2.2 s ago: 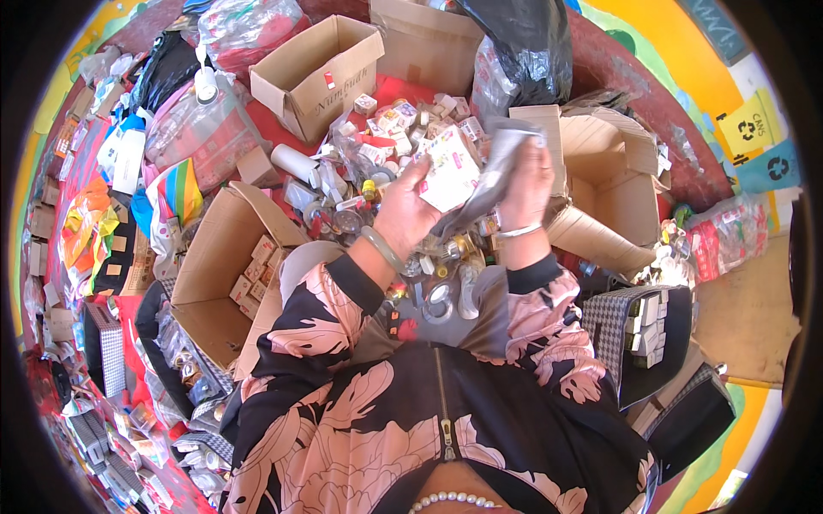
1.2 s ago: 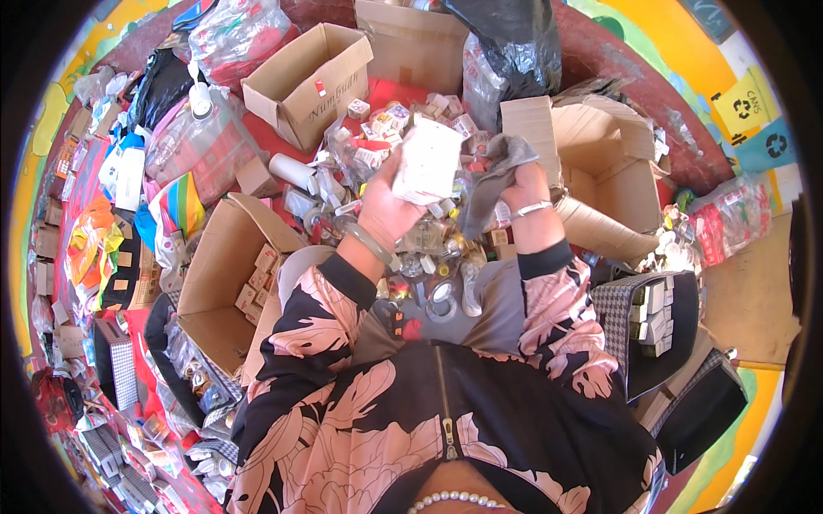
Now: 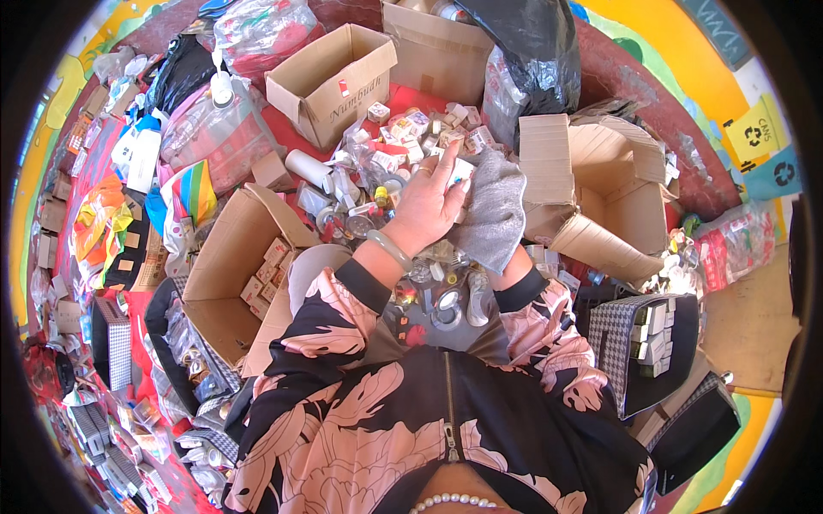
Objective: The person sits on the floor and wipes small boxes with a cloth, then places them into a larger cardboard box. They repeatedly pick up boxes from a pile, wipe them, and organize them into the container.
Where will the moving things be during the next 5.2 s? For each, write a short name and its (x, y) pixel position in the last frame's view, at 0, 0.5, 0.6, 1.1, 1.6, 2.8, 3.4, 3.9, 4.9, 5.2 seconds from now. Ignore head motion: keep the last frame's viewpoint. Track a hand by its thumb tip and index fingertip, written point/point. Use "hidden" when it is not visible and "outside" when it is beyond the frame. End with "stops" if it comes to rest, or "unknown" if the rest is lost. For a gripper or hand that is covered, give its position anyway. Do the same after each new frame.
grey cloth: (492, 208) (524, 217) (517, 218) (455, 210) (477, 199) (477, 190) (465, 161) (548, 169) (521, 163) (491, 189)
small white printed box: (455, 176) (495, 179) (485, 179) hidden hidden (451, 179) (438, 182) (445, 154) (453, 172) (470, 172)
left hand: (463, 186)/(454, 141) (487, 222)/(463, 155) (486, 214)/(459, 157) (471, 205)/(475, 179) (468, 207)/(462, 175) (463, 202)/(448, 172) (459, 198)/(439, 172) (449, 183)/(431, 146) (447, 169)/(448, 163) (439, 166)/(461, 167)
right hand: (450, 208)/(461, 167) (499, 213)/(502, 185) (492, 210)/(497, 182) (470, 173)/(477, 153) (529, 153)/(522, 163) (481, 167)/(477, 156) (472, 189)/(469, 167) (600, 159)/(583, 147) (528, 157)/(520, 139) (502, 153)/(495, 144)

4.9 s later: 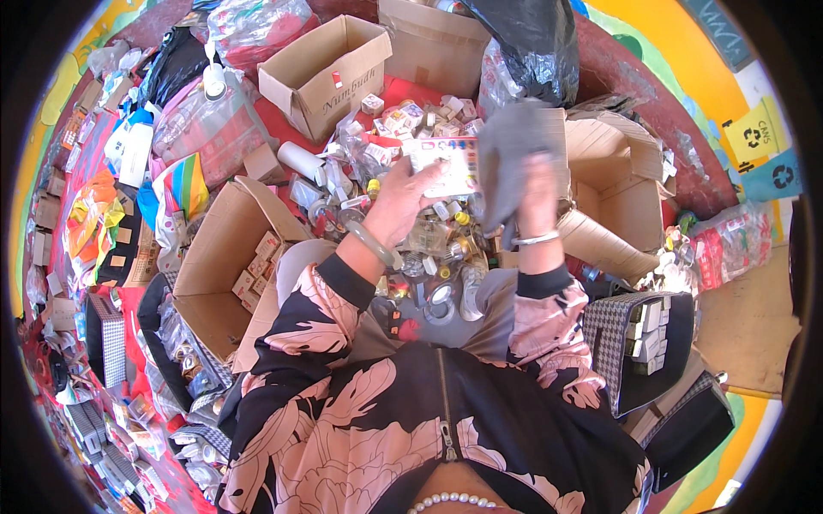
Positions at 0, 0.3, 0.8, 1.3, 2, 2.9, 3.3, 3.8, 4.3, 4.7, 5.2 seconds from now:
grey cloth: (514, 157) (482, 183) (520, 167) (506, 171) (480, 209) (455, 218) (460, 227) (458, 238) (469, 245) (506, 231) (501, 222)
small white printed box: (444, 166) (461, 166) (440, 158) (438, 152) (240, 277) (308, 280) (307, 268) (294, 269) hidden hidden hidden
left hand: (438, 162)/(439, 156) (429, 160)/(452, 161) (423, 149)/(441, 146) (408, 159)/(427, 133) (239, 272)/(246, 268) (308, 287)/(301, 286) (302, 277)/(300, 280) (271, 282)/(267, 282) (317, 177)/(304, 177) (391, 157)/(376, 154) (383, 168)/(359, 152)
right hand: (521, 150)/(513, 132) (494, 146)/(487, 137) (571, 148)/(545, 137) (532, 139)/(510, 130) (488, 168)/(478, 173) (459, 184)/(453, 188) (463, 191)/(456, 194) (477, 202)/(463, 204) (493, 217)/(480, 204) (525, 225)/(515, 212) (520, 213)/(510, 211)

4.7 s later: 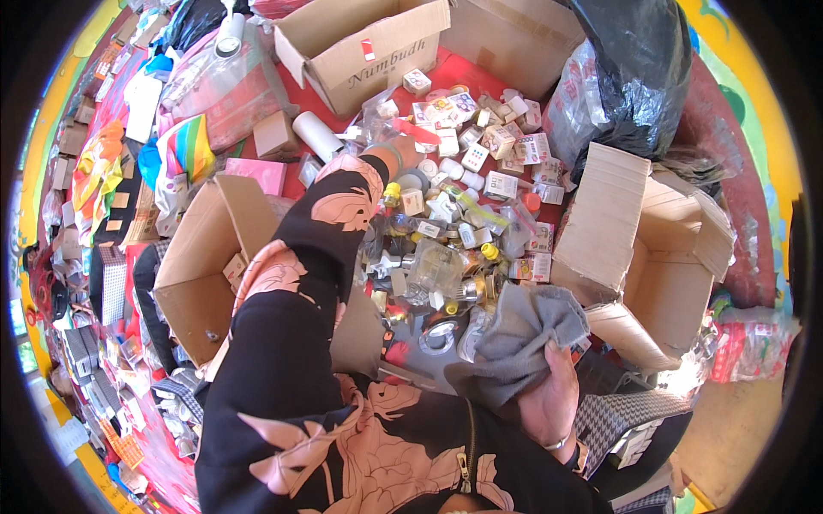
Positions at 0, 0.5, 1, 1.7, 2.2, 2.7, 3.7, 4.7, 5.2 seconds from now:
grey cloth: (525, 341) (525, 321) (524, 337) (650, 365) (493, 274) (568, 255) (426, 263) (543, 271) (490, 311)
small white printed box: hidden hidden (431, 146) (494, 293) (465, 290) (440, 236) (401, 255) (455, 242) (460, 274)
left hand: (425, 156)/(408, 146) (415, 163)/(391, 137) (426, 162)/(413, 132) (393, 288)/(530, 198) (446, 243)/(496, 239) (388, 190)/(450, 170) (388, 199)/(442, 194) (427, 221)/(456, 197) (447, 235)/(482, 232)
right hand: (550, 346)/(547, 315) (551, 328)/(543, 303) (562, 338)/(555, 310) (661, 405)/(693, 342) (552, 225)/(543, 200) (613, 265)/(571, 229) (443, 287)/(451, 215) (632, 244)/(598, 220) (506, 261)/(542, 245)

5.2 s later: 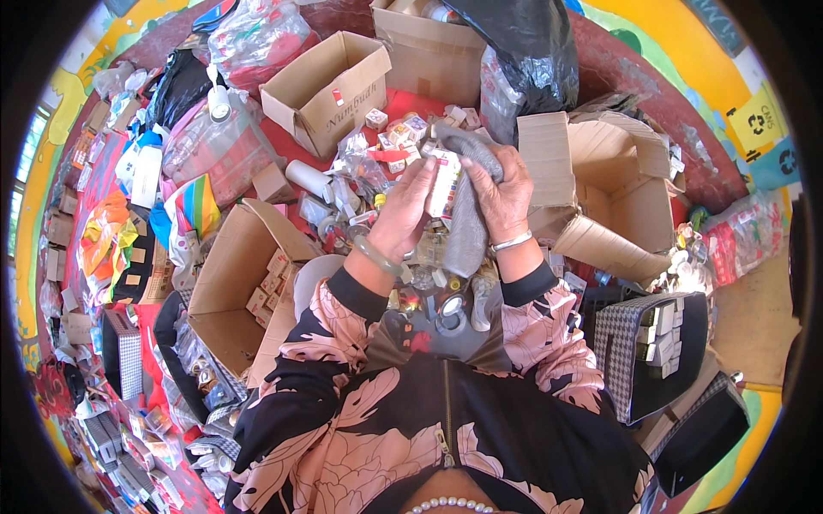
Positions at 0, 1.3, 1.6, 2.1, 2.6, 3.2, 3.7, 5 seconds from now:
grey cloth: (468, 199) (515, 176) (445, 183) (474, 195) (442, 185) (462, 191) (483, 166) (475, 209)
small white printed box: (442, 184) (468, 195) (462, 198) (453, 203) (447, 191) (440, 177) (446, 166) (213, 241)
left hand: (427, 157)/(447, 159) (469, 196)/(456, 151) (464, 228)/(456, 161) (468, 228)/(461, 159) (433, 177)/(430, 148) (441, 166)/(458, 167) (417, 156)/(455, 153) (220, 258)/(207, 239)
right hand: (463, 161)/(481, 151) (546, 145)/(522, 124) (463, 191)/(457, 148) (481, 161)/(464, 149) (469, 159)/(459, 131) (477, 162)/(479, 157) (486, 184)/(488, 138) (490, 156)/(473, 162)

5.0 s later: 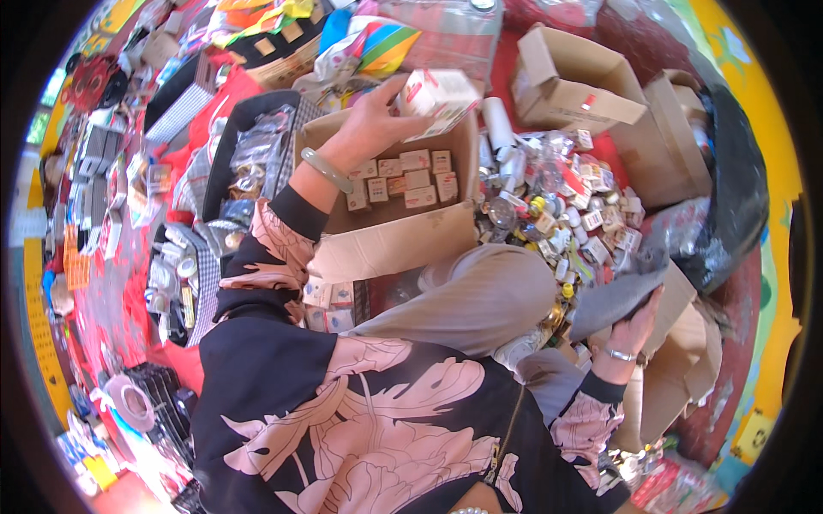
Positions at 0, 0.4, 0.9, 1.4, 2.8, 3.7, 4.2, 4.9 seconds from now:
grey cloth: (615, 302) (601, 307) (592, 300) (599, 300) hidden (615, 346) (686, 318) (656, 269)
small white printed box: (437, 100) (396, 187) (403, 209) (394, 210) hidden hidden hidden hidden
small white printed box: hidden hidden hidden hidden (576, 317) (642, 293) (642, 246) (626, 287)
left hand: (432, 123)/(428, 91) (391, 202)/(384, 185) (388, 211)/(390, 197) (388, 224)/(391, 195) (575, 310)/(570, 297) (641, 274)/(628, 266) (634, 195)/(662, 224) (649, 258)/(646, 280)
right hand: (662, 286)/(645, 272) (638, 293)/(626, 286) (625, 284)/(611, 278) (640, 294)/(631, 285) (576, 320)/(582, 331) (653, 320)/(640, 300) (732, 333)/(725, 308) (672, 268)/(676, 255)

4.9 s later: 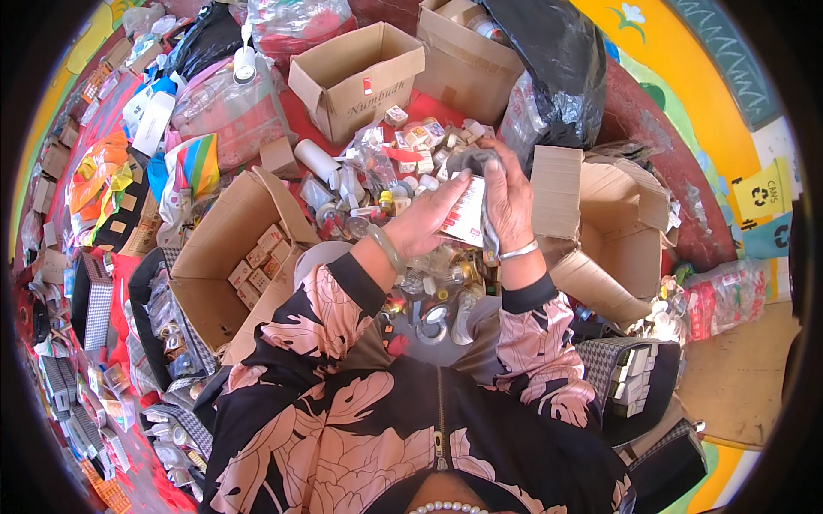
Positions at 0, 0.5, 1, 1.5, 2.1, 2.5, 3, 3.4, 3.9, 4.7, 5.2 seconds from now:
grey cloth: (476, 173) (464, 183) (522, 164) (530, 181) (533, 163) (458, 184) (484, 201) (560, 167) (485, 162) (525, 171) (495, 156)
small white printed box: (464, 211) (444, 193) (436, 160) (485, 171) (470, 166) (472, 170) (475, 176) (477, 180) (466, 204) (494, 222) (456, 174)
left hand: (461, 172)/(484, 188) (431, 147)/(466, 155) (399, 138)/(442, 140) (452, 160)/(463, 153) (427, 148)/(472, 146) (439, 161)/(471, 157) (460, 173)/(483, 177) (441, 157)/(479, 162) (451, 174)/(472, 165) (481, 251)/(493, 183) (436, 164)/(468, 152)
right hand: (489, 160)/(489, 145) (464, 199)/(477, 155) (545, 166)/(529, 150) (531, 159)/(523, 146) (573, 161)/(543, 143) (448, 215)/(468, 148) (477, 186)/(504, 144) (596, 160)/(575, 147) (480, 171)/(501, 146) (546, 162)/(535, 149) (491, 164)/(501, 135)

